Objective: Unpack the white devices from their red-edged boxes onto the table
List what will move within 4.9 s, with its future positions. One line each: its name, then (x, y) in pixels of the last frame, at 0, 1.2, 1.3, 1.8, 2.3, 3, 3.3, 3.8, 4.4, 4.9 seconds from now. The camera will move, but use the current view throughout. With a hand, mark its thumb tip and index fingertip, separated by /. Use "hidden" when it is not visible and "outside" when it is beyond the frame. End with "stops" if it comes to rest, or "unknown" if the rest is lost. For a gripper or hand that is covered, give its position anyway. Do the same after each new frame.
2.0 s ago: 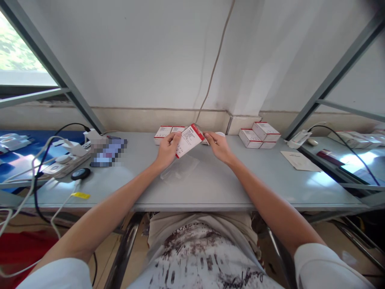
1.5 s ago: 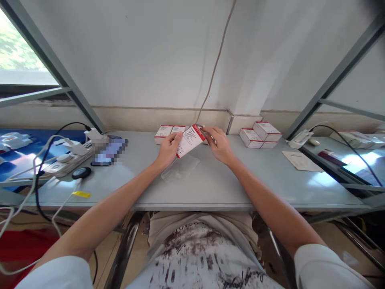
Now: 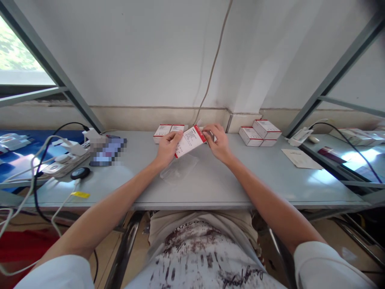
red-edged white box: (190, 141) (191, 142) (191, 143) (192, 139) (184, 127) (158, 121) (162, 124) stops
white device: hidden (206, 130) (207, 131) (214, 130) (220, 128) (214, 130) stops
clear plastic bag: hidden (209, 129) (209, 130) (216, 129) (221, 128) (217, 130) stops
left hand: (183, 131)/(184, 141) (185, 132)/(186, 136) (185, 132)/(186, 137) (196, 152)/(187, 129) (184, 141)/(174, 123) (167, 128)/(150, 123) (171, 133)/(154, 125) (170, 133)/(155, 125) stops
right hand: (204, 132)/(200, 133) (208, 127)/(209, 130) (204, 129)/(207, 132) (215, 122)/(215, 132) (230, 122)/(228, 129) (224, 122)/(224, 130) stops

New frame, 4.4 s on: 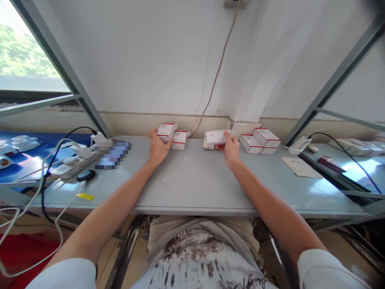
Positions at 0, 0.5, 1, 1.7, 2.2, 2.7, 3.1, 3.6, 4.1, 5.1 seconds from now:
white device: (215, 136) (215, 138) (204, 140) (194, 147) stops
clear plastic bag: (218, 136) (218, 138) (208, 139) (197, 145) stops
left hand: (173, 140)/(159, 130) (172, 140)/(159, 130) (193, 150)/(186, 130) (198, 155)/(194, 139) (196, 156)/(195, 139) (196, 155)/(194, 138) (197, 157)/(197, 139) (196, 156)/(196, 139) stops
right hand: (224, 129)/(224, 137) (224, 129)/(224, 137) (211, 133)/(213, 137) (204, 139)/(203, 144) (205, 142)/(213, 140) (205, 140)/(211, 140) (205, 141)/(214, 139) (201, 143)/(211, 138) (205, 138)/(207, 146) (203, 139)/(205, 145)

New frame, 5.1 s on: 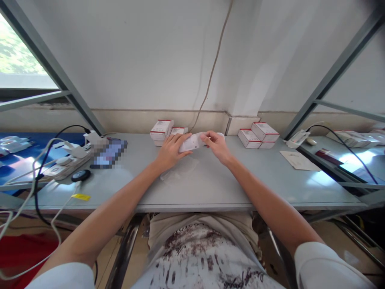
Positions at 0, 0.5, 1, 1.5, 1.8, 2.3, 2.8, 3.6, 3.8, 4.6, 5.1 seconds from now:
white device: (189, 143) (188, 143) (187, 142) (185, 140) (188, 142) (187, 142) (185, 140) (186, 140) (187, 141) (200, 137) (210, 132)
clear plastic bag: (192, 141) (191, 142) (190, 140) (189, 138) (191, 140) (190, 140) (188, 137) (189, 137) (190, 138) (189, 143) (185, 155)
left hand: (192, 152)/(190, 134) (192, 152)/(190, 134) (191, 149)/(188, 133) (190, 146)/(185, 131) (192, 149)/(189, 133) (192, 149)/(189, 132) (191, 146)/(185, 130) (191, 147)/(187, 130) (192, 148)/(188, 131) (194, 147)/(191, 133) (180, 160)/(176, 148)
right hand: (200, 135)/(202, 141) (198, 138)/(198, 138) (199, 139)/(201, 142) (200, 137)/(198, 143) (204, 136)/(198, 131) (202, 140)/(201, 139) (200, 140)/(195, 136) (199, 140)/(198, 131) (199, 140)/(200, 141) (214, 127)/(214, 138) (225, 125)/(223, 135)

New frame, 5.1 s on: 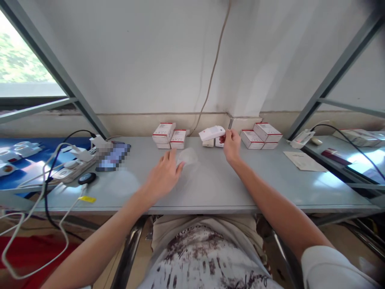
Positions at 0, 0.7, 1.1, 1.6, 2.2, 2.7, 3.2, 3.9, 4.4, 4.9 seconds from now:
white device: (212, 133) (213, 133) (213, 132) (213, 133) (213, 133) (212, 133) (213, 134) (211, 135) (206, 138) (228, 135)
clear plastic bag: (187, 157) (190, 166) (189, 164) (189, 163) (191, 164) (187, 169) (184, 163) (178, 176) stops
thin metal tool: (230, 124) (230, 124) (230, 124) (230, 124) (230, 124) (230, 125) (230, 125) (230, 124) (229, 125) (195, 156)
left hand: (182, 162)/(178, 150) (191, 176)/(198, 160) (188, 176)/(190, 150) (185, 171)/(191, 160) (193, 173)/(192, 165) (195, 181)/(196, 161) (192, 172)/(199, 168) (200, 148)/(199, 138) (205, 153)/(198, 141) (202, 156)/(201, 157)
right hand: (227, 127)/(225, 136) (228, 126)/(226, 136) (228, 126)/(226, 136) (228, 126)/(227, 136) (228, 127)/(227, 136) (228, 128)/(227, 137) (228, 128)/(227, 136) (225, 127)/(225, 137) (215, 127)/(216, 134) (234, 124)/(231, 128)

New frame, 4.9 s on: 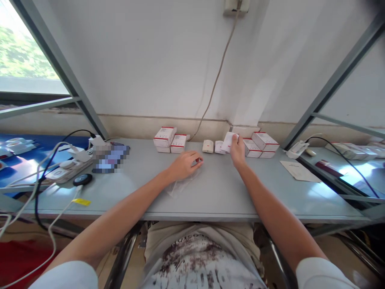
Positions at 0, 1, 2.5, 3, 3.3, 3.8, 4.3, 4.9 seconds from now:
white device: (229, 142) (230, 148) hidden (235, 150) stops
red-edged white box: (265, 141) (265, 141) (225, 128) (199, 145) (198, 149) (199, 148) (196, 146) (197, 150)
thin metal tool: (196, 161) (196, 162) hidden hidden hidden hidden hidden (182, 147)
left hand: (203, 162)/(202, 163) (202, 162)/(201, 164) (196, 143)/(197, 146) (193, 141)/(192, 140) (195, 141)/(195, 142) (192, 141)/(194, 142) (188, 138)/(189, 143) (193, 140)/(192, 145)
right hand: (234, 132)/(231, 135) (232, 145)/(231, 143) (223, 138)/(234, 127) (211, 140)/(215, 132) (213, 138)/(207, 145) (211, 141)/(213, 139) (211, 143)/(210, 143) (209, 146)/(207, 137)

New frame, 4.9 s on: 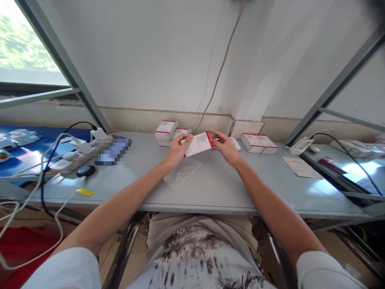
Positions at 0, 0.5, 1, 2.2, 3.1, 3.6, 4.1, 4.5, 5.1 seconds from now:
red-edged white box: (198, 144) (199, 145) (199, 144) (184, 124) (180, 129) stops
white device in clear bag: hidden hidden (219, 139) (228, 131) (211, 136) (202, 143) (203, 142) (200, 142) (198, 143)
left hand: (194, 134)/(193, 140) (195, 136)/(195, 138) (194, 134)/(194, 138) (187, 138)/(179, 127) (202, 149)/(198, 133) (200, 151)/(201, 135) (196, 150)/(200, 136) (196, 150)/(199, 135) (202, 148)/(198, 137)
right hand: (211, 140)/(209, 131) (209, 138)/(211, 142) (225, 129)/(223, 134) (238, 124)/(237, 134) (215, 131)/(220, 133) (211, 133)/(213, 138) (212, 139)/(213, 138) (208, 141)/(209, 146) (207, 140)/(208, 148)

